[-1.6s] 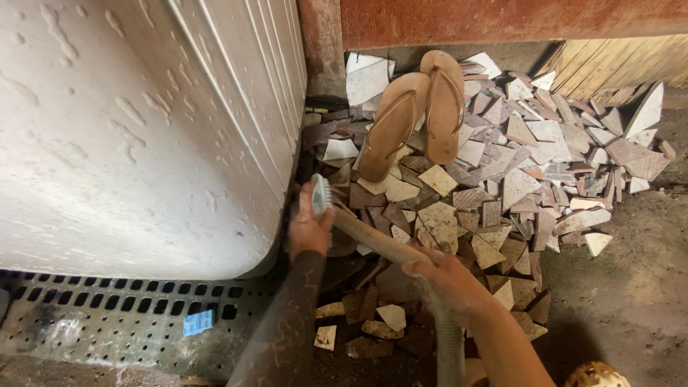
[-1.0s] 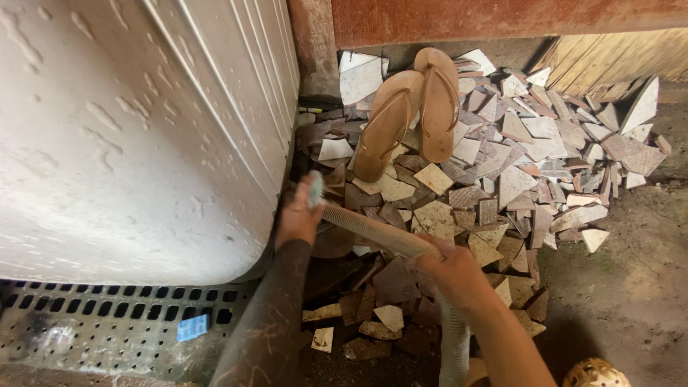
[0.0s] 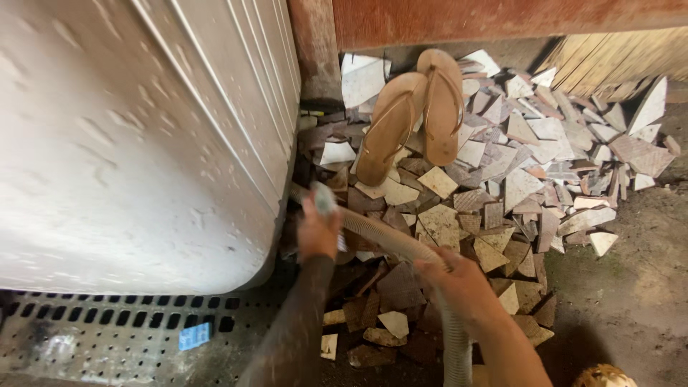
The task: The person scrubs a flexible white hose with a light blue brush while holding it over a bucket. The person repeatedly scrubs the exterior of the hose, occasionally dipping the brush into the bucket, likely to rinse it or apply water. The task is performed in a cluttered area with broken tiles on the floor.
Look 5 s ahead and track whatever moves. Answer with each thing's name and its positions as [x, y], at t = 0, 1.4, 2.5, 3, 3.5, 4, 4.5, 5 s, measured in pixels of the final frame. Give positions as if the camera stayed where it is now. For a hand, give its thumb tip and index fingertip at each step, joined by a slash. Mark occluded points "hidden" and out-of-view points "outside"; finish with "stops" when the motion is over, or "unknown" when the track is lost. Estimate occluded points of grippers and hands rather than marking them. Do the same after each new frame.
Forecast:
light blue scrub brush: [325, 202] [439, 232] [321, 204] [329, 205] [355, 228] [373, 255] [354, 312] [326, 277]
white corrugated flexible hose: [428, 258] [424, 300] [432, 276] [428, 269] [419, 278] [395, 345] [366, 361] [331, 336]
left hand: [335, 202]/[311, 190] [435, 255]/[420, 219] [327, 222]/[315, 206] [336, 221]/[318, 207] [368, 239]/[360, 206] [373, 272]/[357, 249] [319, 255]/[302, 265] [300, 256]/[313, 259]
right hand: [420, 264]/[422, 258] [423, 279]/[439, 269] [441, 278]/[436, 276] [443, 273]/[435, 268] [427, 278]/[425, 272] [377, 281]/[385, 272] [347, 330]/[349, 321] [316, 298]/[339, 267]

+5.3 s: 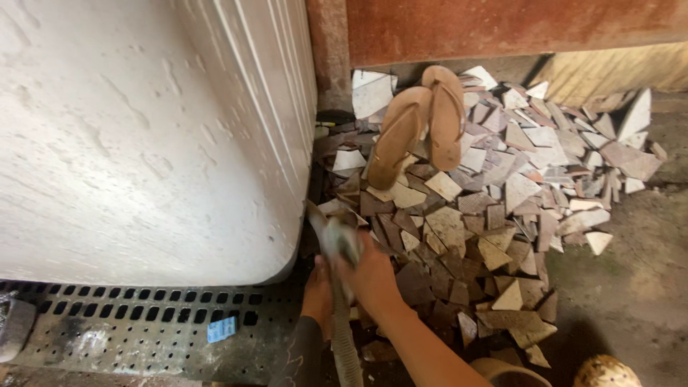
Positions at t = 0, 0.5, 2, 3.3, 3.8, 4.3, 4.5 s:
light blue scrub brush: [342, 243] [325, 215] [393, 308] [495, 318] [527, 238] [500, 224] [511, 258]
white corrugated flexible hose: [341, 317] [342, 302] [359, 271] [418, 293] [399, 289] [390, 276] [390, 267]
left hand: [316, 259]/[333, 262] [327, 273]/[346, 284] [333, 262]/[350, 258] [393, 258]/[399, 268] [416, 281]/[405, 274] [411, 274]/[399, 271] [413, 259]/[401, 256]
right hand: [335, 261]/[357, 241] [315, 222]/[339, 204] [381, 334]/[402, 309] [525, 320]/[481, 304] [507, 243]/[539, 237] [482, 228]/[505, 246] [517, 249]/[509, 258]

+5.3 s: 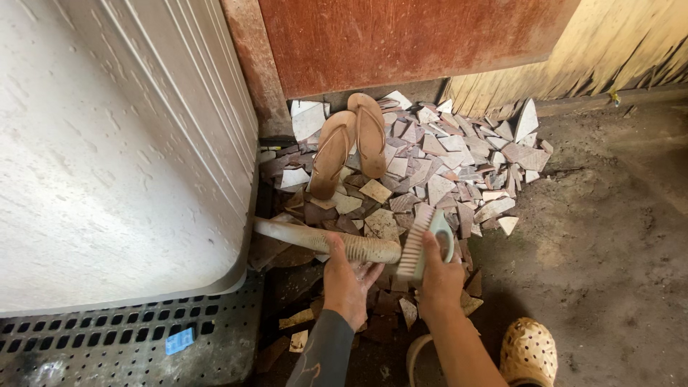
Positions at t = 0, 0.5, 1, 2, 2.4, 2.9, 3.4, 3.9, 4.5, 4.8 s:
light blue scrub brush: [427, 242] [396, 256] [400, 265] [395, 208] [339, 229] [263, 234] [247, 206] [207, 117] [259, 211] [226, 150]
white corrugated flexible hose: [333, 243] [332, 246] [326, 263] [338, 173] [152, 100] [150, 115] [190, 107] [125, 80] [116, 56] [101, 75]
left hand: [332, 236]/[350, 238] [323, 241]/[327, 239] [329, 258]/[336, 256] [311, 220]/[290, 199] [218, 150]/[181, 146] [200, 157]/[174, 145] [219, 149]/[202, 152] outside [137, 30]/[89, 22] [140, 72]/[111, 72]
right hand: [428, 237]/[428, 243] [375, 267]/[392, 251] [398, 271]/[402, 268] [404, 198]/[382, 200] [333, 222]/[343, 218] [247, 235]/[279, 208] [239, 192]/[266, 166] [193, 116]/[242, 70] [244, 209]/[275, 187] [214, 136]/[254, 108]

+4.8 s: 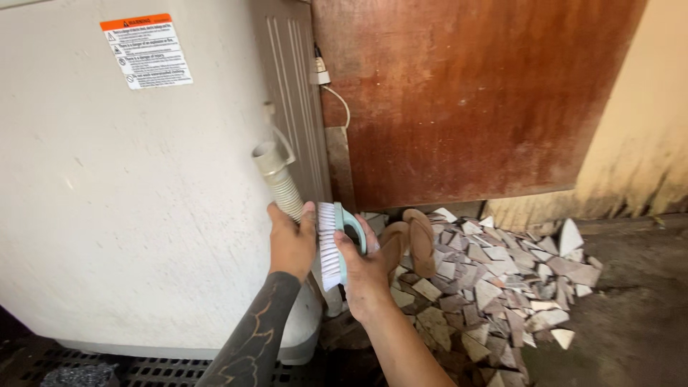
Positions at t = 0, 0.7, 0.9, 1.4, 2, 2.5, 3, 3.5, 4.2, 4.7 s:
light blue scrub brush: [338, 243] [434, 354] [439, 377] outside [394, 362] [389, 380] [342, 335] [367, 378] outside [425, 322]
white corrugated flexible hose: [291, 206] outside outside outside [346, 356] [348, 352] [343, 383] outside [370, 359] outside
left hand: [309, 206]/[293, 204] [322, 328]/[312, 341] [314, 352]/[291, 353] [342, 376]/[314, 360] [353, 365]/[337, 367] [361, 361]/[341, 363] [350, 380]/outside outside [382, 367]/[379, 359] [392, 316]/[379, 306]
right hand: [337, 236]/[352, 221] [437, 343]/[449, 345] [442, 362]/[457, 371] [411, 382]/outside [398, 360]/[404, 371] [392, 375]/[406, 385] [343, 340]/[356, 319] [363, 383]/[377, 366] outside [422, 327]/[433, 316]

